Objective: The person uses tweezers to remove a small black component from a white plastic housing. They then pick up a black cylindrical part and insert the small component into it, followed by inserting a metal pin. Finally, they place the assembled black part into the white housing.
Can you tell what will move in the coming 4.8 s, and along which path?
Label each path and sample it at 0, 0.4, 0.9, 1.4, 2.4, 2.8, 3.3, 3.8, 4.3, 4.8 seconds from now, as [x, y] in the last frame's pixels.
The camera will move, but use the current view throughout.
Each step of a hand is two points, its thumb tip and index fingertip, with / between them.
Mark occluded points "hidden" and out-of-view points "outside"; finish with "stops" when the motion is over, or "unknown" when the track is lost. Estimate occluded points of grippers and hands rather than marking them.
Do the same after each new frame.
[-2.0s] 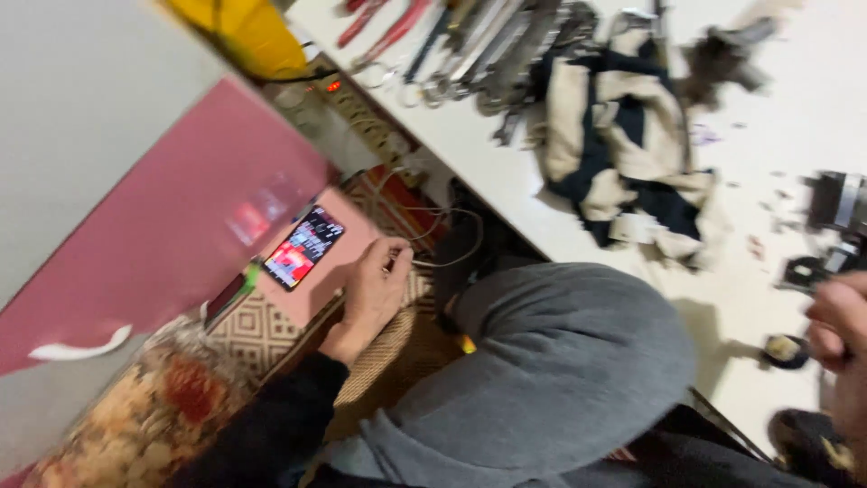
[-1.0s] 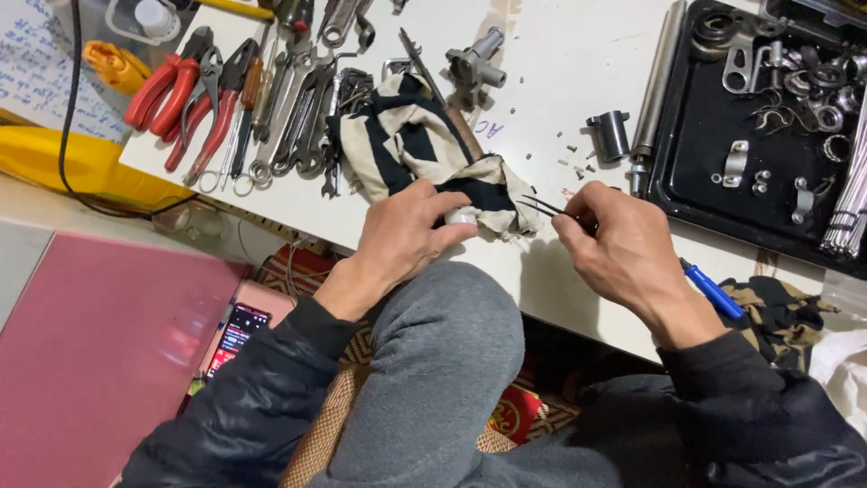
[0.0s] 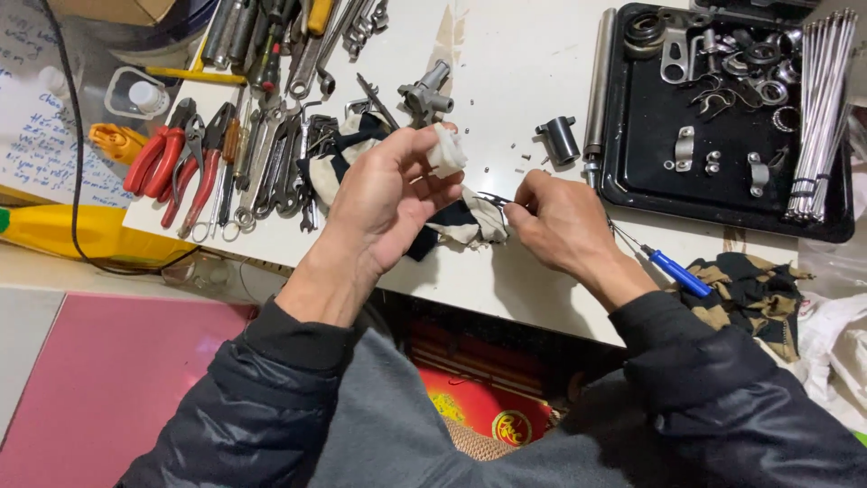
black tweezers: [499, 201] [494, 194] [484, 188] [479, 195] [483, 200] [504, 181] [496, 186] stops
white plastic housing: [446, 149] [423, 164] [441, 184] [444, 187] [445, 191] [448, 186] [448, 190] [443, 195] [450, 193] [451, 194]
black and cream striped cloth: [355, 169] [355, 169] [355, 169] [355, 169] [355, 169] [370, 160] stops
left hand: [432, 137]/[448, 133] [406, 137]/[427, 159] [432, 143]/[447, 183] [436, 146]/[457, 188] [432, 154]/[455, 181] [425, 150]/[455, 164] [429, 149]/[460, 169] [433, 153]/[459, 185] [436, 152]/[459, 176] [438, 154]/[463, 173]
right hand: [514, 209]/[521, 209] [509, 202]/[515, 204] [503, 197]/[505, 203] [497, 203]/[499, 211] [494, 203]/[498, 212] [514, 189]/[516, 198] [510, 192]/[513, 201] stops

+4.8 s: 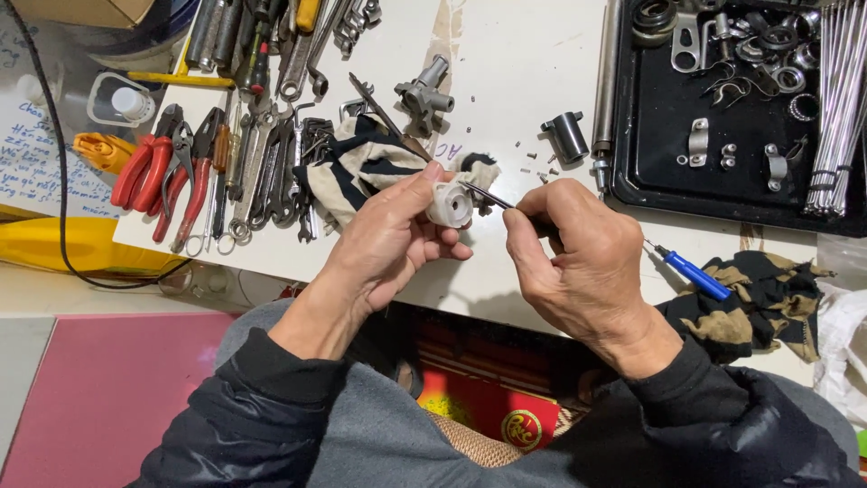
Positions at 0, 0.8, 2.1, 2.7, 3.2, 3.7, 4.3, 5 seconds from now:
left hand: [437, 164]/[463, 182] [444, 172]/[470, 175] [436, 170]/[466, 180] [439, 163]/[465, 191] [444, 164]/[467, 188] [445, 165]/[469, 188] [416, 148]/[463, 179] [416, 148]/[455, 192]
right hand: [514, 205]/[521, 219] [527, 209]/[525, 220] [531, 209]/[535, 220] [517, 215]/[520, 228] [515, 218]/[517, 226] [515, 219]/[516, 228] [524, 219]/[527, 226] [521, 224]/[526, 233]

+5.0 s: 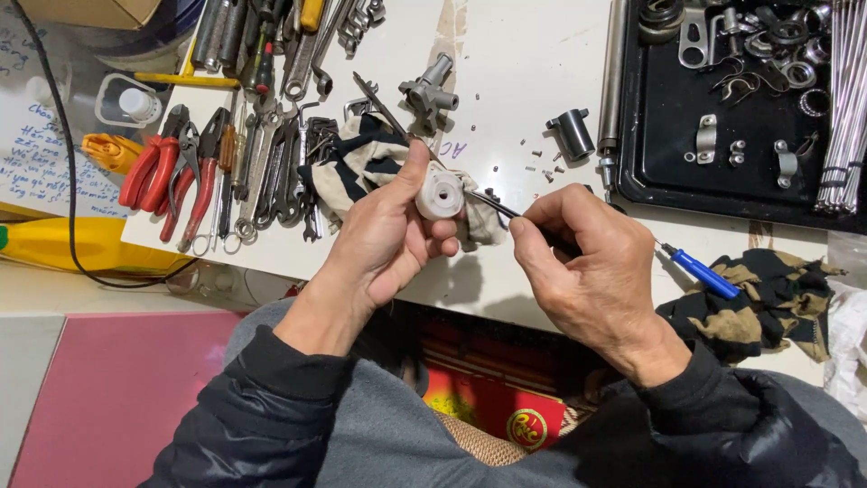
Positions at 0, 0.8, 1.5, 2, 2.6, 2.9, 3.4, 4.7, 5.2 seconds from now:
black tweezers: [504, 209] [488, 223] [495, 207] [503, 199] [501, 215] [505, 205] [502, 208] [499, 210] [480, 219]
white plastic housing: [440, 194] [438, 198] [439, 197] [446, 214] [442, 214] [445, 214] [455, 207] [440, 203] [435, 198]
black and cream striped cloth: [366, 165] [364, 166] [361, 165] [372, 169] [363, 172] [359, 179] [334, 217] [367, 177] [366, 173]
left hand: [418, 142]/[457, 186] [426, 143]/[455, 191] [424, 145]/[455, 177] [453, 163]/[479, 190] [456, 167]/[470, 178] [457, 171]/[470, 184] [443, 183]/[446, 191] [430, 154]/[477, 170] [424, 152]/[471, 166]
right hand: [523, 218]/[528, 226] [507, 227]/[512, 236] [514, 217]/[517, 223] [518, 210]/[520, 212] [520, 227]/[522, 227] [522, 216]/[530, 228] [516, 215]/[523, 231] [512, 224]/[524, 238] [497, 231]/[512, 245]

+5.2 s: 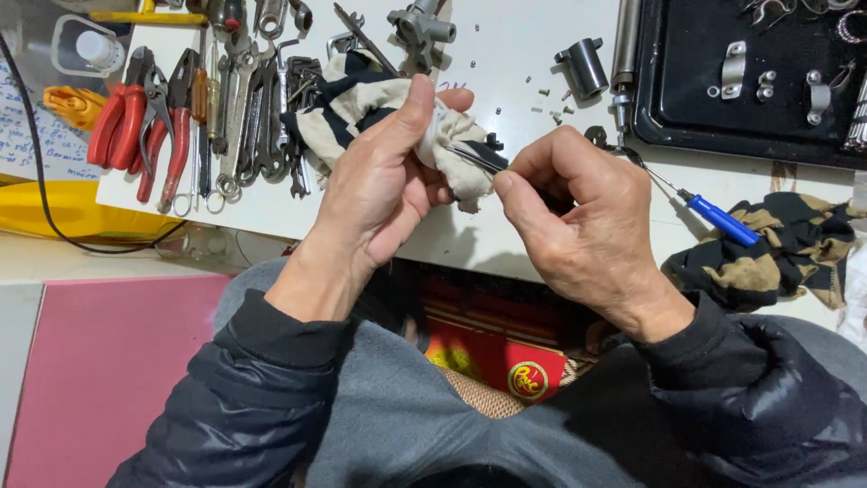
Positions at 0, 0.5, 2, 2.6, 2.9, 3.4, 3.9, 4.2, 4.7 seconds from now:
black tweezers: [485, 163] [483, 167] [505, 148] [495, 149] [498, 147] [516, 134] [539, 142] [535, 200] [528, 195]
white plastic housing: [433, 140] [438, 137] [457, 133] [454, 137] [455, 139] [442, 180] hidden hidden hidden
black and cream striped cloth: [352, 111] [353, 109] [358, 106] [357, 104] [359, 104] [359, 120] [385, 130] [382, 138] [342, 107]
left hand: [419, 82]/[473, 102] [424, 85]/[470, 101] [433, 102]/[463, 90] [442, 106]/[463, 90] [447, 110]/[464, 94] [433, 142]/[456, 93] [448, 153]/[465, 132] [444, 216]/[444, 198] [375, 169]/[363, 164]
right hand: [505, 175]/[521, 191] [506, 178]/[525, 199] [536, 157]/[547, 180] [526, 160]/[538, 179] [528, 156]/[541, 180] [535, 148]/[544, 164] [562, 161]/[573, 177] [562, 210]/[562, 211] [553, 196]/[554, 194]

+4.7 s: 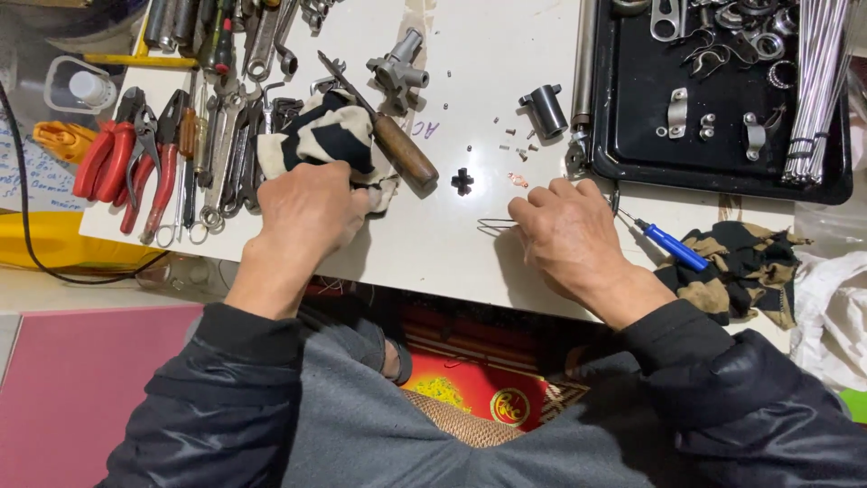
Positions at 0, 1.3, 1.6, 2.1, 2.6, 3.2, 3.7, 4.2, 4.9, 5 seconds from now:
black tweezers: [504, 222] hidden [510, 259] stops
white plastic housing: hidden [472, 209] [479, 204] [483, 212] [479, 217] [470, 251] [475, 242] [463, 243] stops
black and cream striped cloth: [322, 142] [324, 161] stops
left hand: [353, 199]/[342, 195] [471, 159]/[477, 188] [474, 157]/[488, 200] [469, 181]/[480, 223] [486, 190]/[478, 218] [462, 224]/[459, 233] [462, 222]/[459, 221] [461, 187]/[447, 186] [459, 184]/[454, 178] [458, 184]/[455, 177]
right hand: [521, 223]/[522, 221] [474, 224]/[470, 183] [504, 198]/[485, 174] [492, 208]/[487, 187] [490, 205]/[477, 204] [522, 191]/[522, 184] [522, 203]/[521, 198] [554, 153]/[549, 147] [516, 121]/[505, 123] [515, 122]/[507, 123]

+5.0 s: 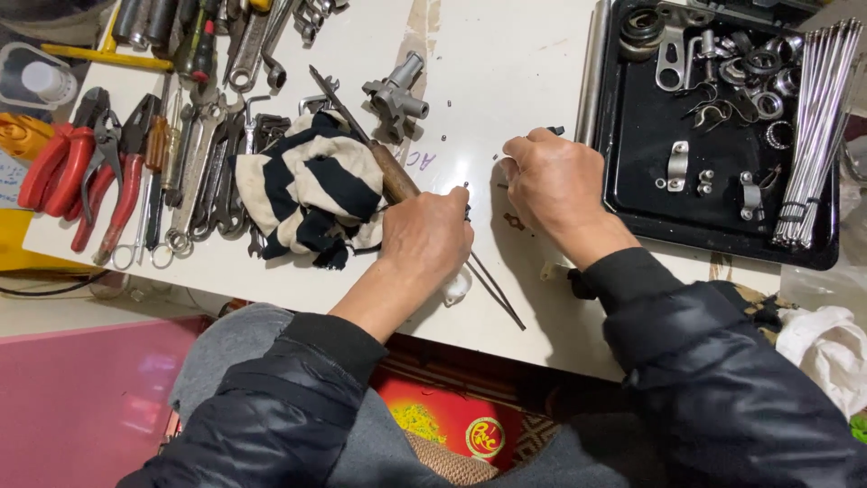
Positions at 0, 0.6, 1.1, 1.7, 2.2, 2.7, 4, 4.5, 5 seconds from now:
black tweezers: [494, 289] [480, 262] [525, 196] [533, 158] [522, 161] [516, 161] [524, 163] [534, 157] [525, 162]
small black cross-shaped rotor: [467, 211] [465, 195] [457, 192] [469, 196] [469, 200] [466, 199] [464, 204] [455, 191] [449, 179]
tiny metal pin: [510, 167] [510, 167] [510, 167] [510, 167] [510, 167] [510, 167] [509, 167] [498, 149] [468, 145]
left hand: [454, 222]/[451, 213] [468, 203]/[457, 191] [465, 208]/[459, 190] [471, 206]/[469, 189] [475, 208]/[475, 196] [472, 208]/[474, 196] [469, 209]/[472, 199] [461, 197]/[462, 183] [445, 144]/[465, 163]
right hand: [518, 160]/[509, 160] [497, 284]/[503, 268] [532, 205]/[526, 203] [540, 182]/[536, 152] [560, 171]/[535, 161] [561, 170]/[529, 159] [559, 171]/[536, 166] [550, 166]/[530, 151] [520, 174]/[509, 147]

